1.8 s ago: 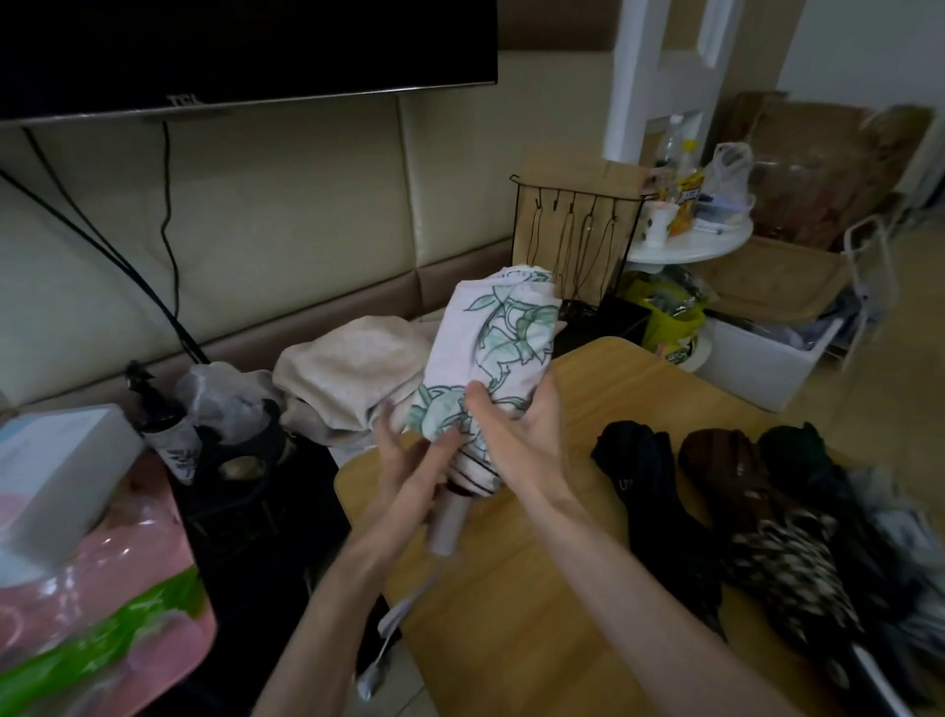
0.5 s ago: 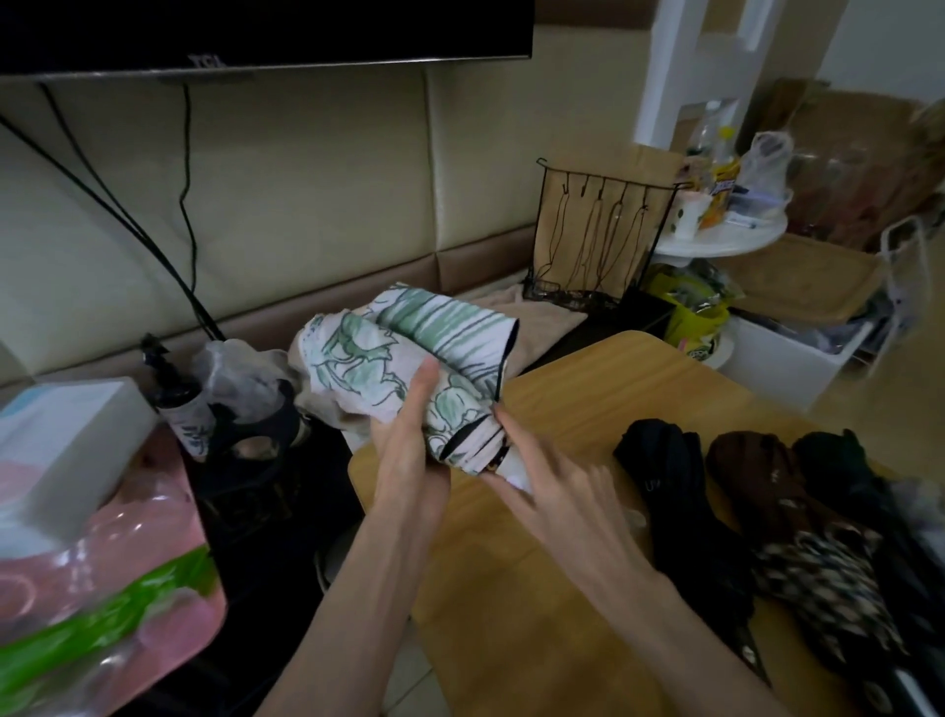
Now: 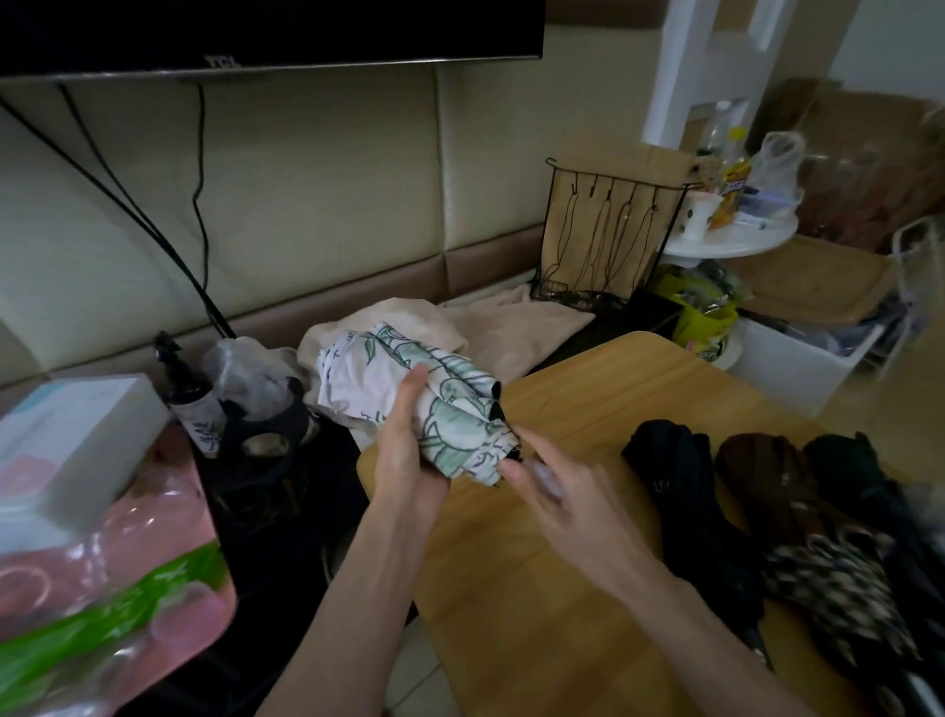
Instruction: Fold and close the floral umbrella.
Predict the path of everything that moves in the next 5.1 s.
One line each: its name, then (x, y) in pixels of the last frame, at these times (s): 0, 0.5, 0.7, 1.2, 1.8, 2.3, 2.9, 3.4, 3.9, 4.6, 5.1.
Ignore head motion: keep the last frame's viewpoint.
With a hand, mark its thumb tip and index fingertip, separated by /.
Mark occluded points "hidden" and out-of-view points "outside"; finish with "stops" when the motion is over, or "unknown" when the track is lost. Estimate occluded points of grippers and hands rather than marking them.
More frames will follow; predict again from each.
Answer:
white floral umbrella: (436, 407) (459, 443) (457, 446) (455, 445) (515, 445) (515, 464) (526, 456) (530, 452) (505, 468) (478, 453) (497, 404)
left hand: (440, 367)/(454, 375) (486, 388)/(494, 394) (491, 393)/(490, 401) (494, 384)/(470, 383) (531, 430)/(513, 405) (544, 424)/(522, 402) (548, 429)/(510, 390) (556, 415)/(555, 427) (555, 485)/(540, 458) (510, 465)/(495, 435) (511, 453)/(477, 420)
right hand: (503, 463)/(501, 419) (518, 383)/(502, 355) (497, 409)/(502, 455) (544, 435)/(560, 457) (564, 411)/(541, 423) (558, 420)/(558, 438) (559, 430)/(550, 440) (557, 420)/(540, 431) (556, 454)/(553, 448) (566, 441)/(557, 452) (511, 436)/(519, 448)

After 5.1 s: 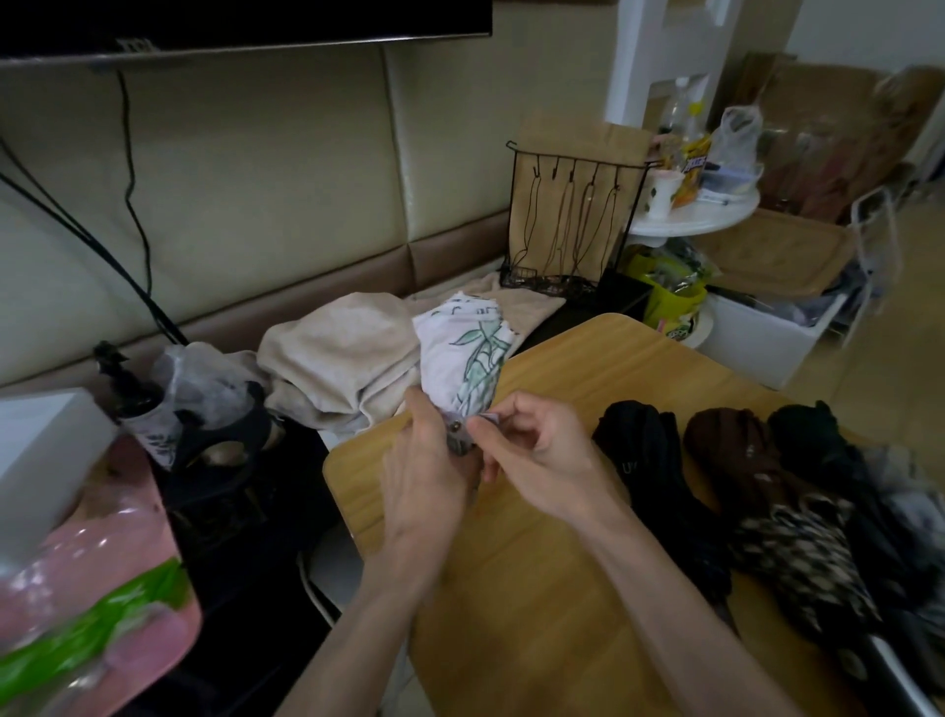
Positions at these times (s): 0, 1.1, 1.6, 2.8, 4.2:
white floral umbrella: (458, 396) (461, 408) (441, 399) (442, 385) (477, 412)
left hand: (476, 445)/(439, 414) (490, 411)/(438, 335) (457, 404)/(425, 347) (467, 407)/(420, 337) (501, 431)/(453, 353)
right hand: (472, 428)/(481, 440) (506, 415)/(494, 408) (519, 403)/(511, 404) (471, 399)/(469, 406) (502, 395)/(484, 379)

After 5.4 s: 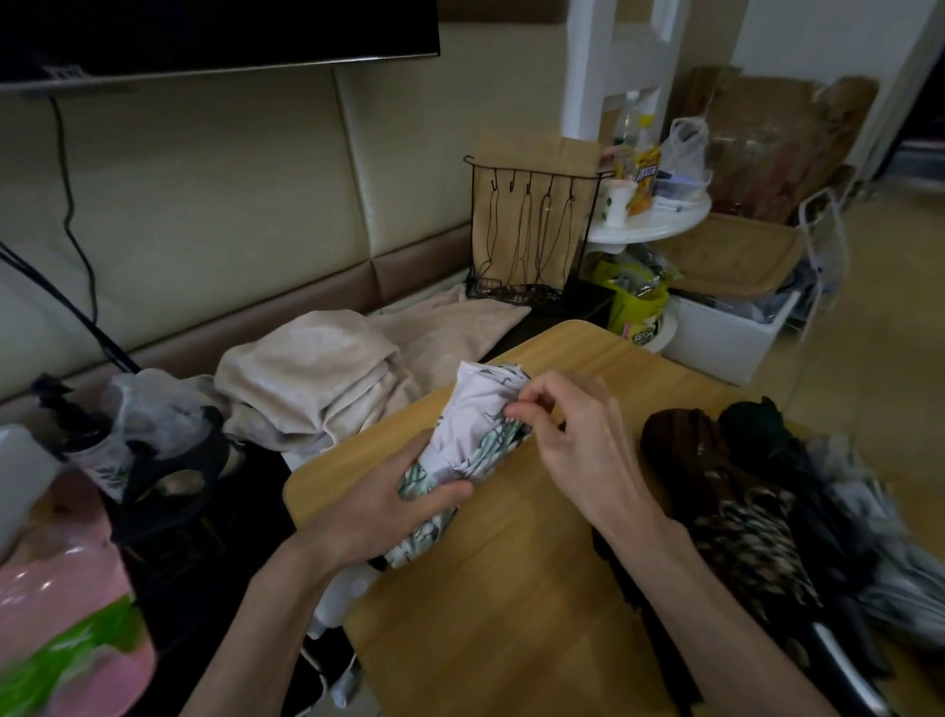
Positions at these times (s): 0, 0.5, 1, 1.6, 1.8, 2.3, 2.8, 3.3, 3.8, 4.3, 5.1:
white floral umbrella: (446, 470) (452, 456) (457, 456) (449, 448) (444, 454) (434, 456) (448, 453) (464, 459) (458, 475) (475, 477) (544, 473)
black folded umbrella: (628, 577) (628, 577) (628, 577) (628, 577) (628, 577) (628, 577) (628, 577) (628, 577) (628, 577) (628, 577) (668, 532)
brown checkered umbrella: (738, 532) (738, 532) (738, 532) (738, 532) (738, 532) (738, 532) (738, 532) (738, 532) (738, 532) (738, 532) (687, 522)
dark green folded umbrella: (797, 500) (797, 500) (797, 500) (797, 500) (797, 500) (797, 500) (797, 500) (797, 500) (797, 500) (797, 500) (758, 516)
gray folded umbrella: (871, 529) (871, 529) (871, 529) (871, 529) (871, 529) (871, 529) (871, 529) (871, 529) (871, 529) (871, 529) (820, 545)
left hand: (470, 484)/(467, 432) (473, 478)/(448, 412) (477, 480)/(456, 408) (460, 478)/(429, 386) (454, 485)/(425, 421) (413, 515)/(415, 442) (408, 509)/(423, 415) (397, 510)/(442, 413) (483, 514)/(445, 413) (498, 512)/(458, 454) (655, 507)/(579, 427)
right hand: (510, 403)/(524, 407) (513, 404)/(523, 389) (521, 391)/(515, 390) (508, 409)/(523, 394) (494, 403)/(511, 397) (502, 397)/(514, 415) (501, 383)/(520, 404) (517, 380)/(527, 399) (513, 421)/(508, 407) (518, 401)/(528, 398) (702, 454)/(743, 420)

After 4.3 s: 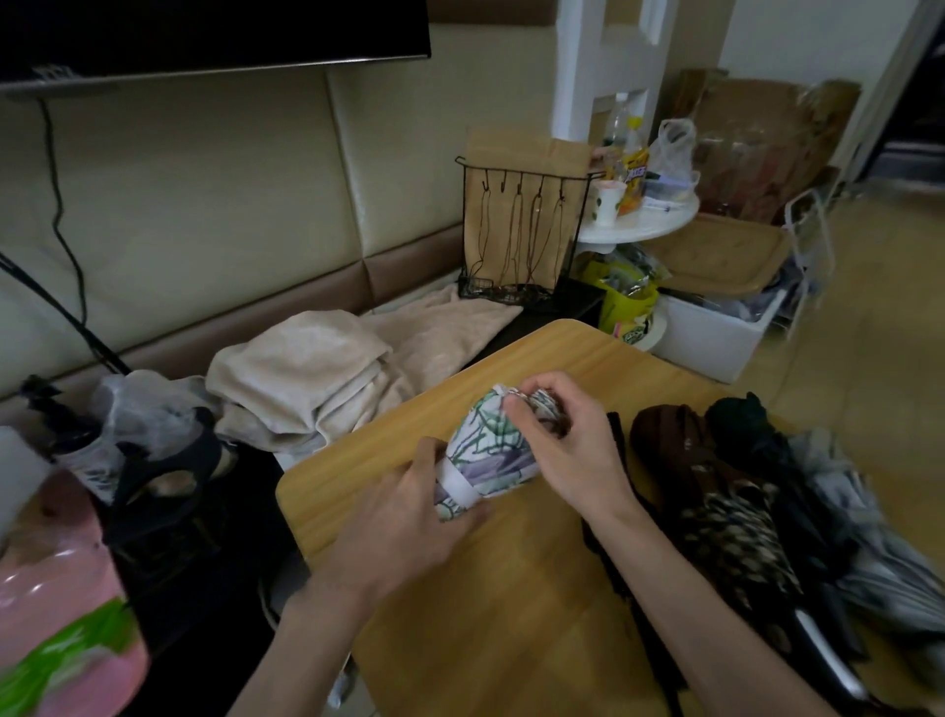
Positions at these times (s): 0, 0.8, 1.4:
white floral umbrella: (467, 473) (535, 469) (429, 441)
black folded umbrella: (608, 547) (617, 514) (487, 472)
brown checkered umbrella: (727, 525) (686, 517) (542, 477)
dark green folded umbrella: (783, 492) (743, 507) (591, 462)
gray folded umbrella: (853, 525) (795, 532) (642, 491)
left hand: (490, 508)/(451, 451) (643, 500)/(569, 424) (497, 459)/(461, 408)
right hand: (508, 398)/(519, 395) (688, 448)/(728, 415) (572, 454)/(607, 406)

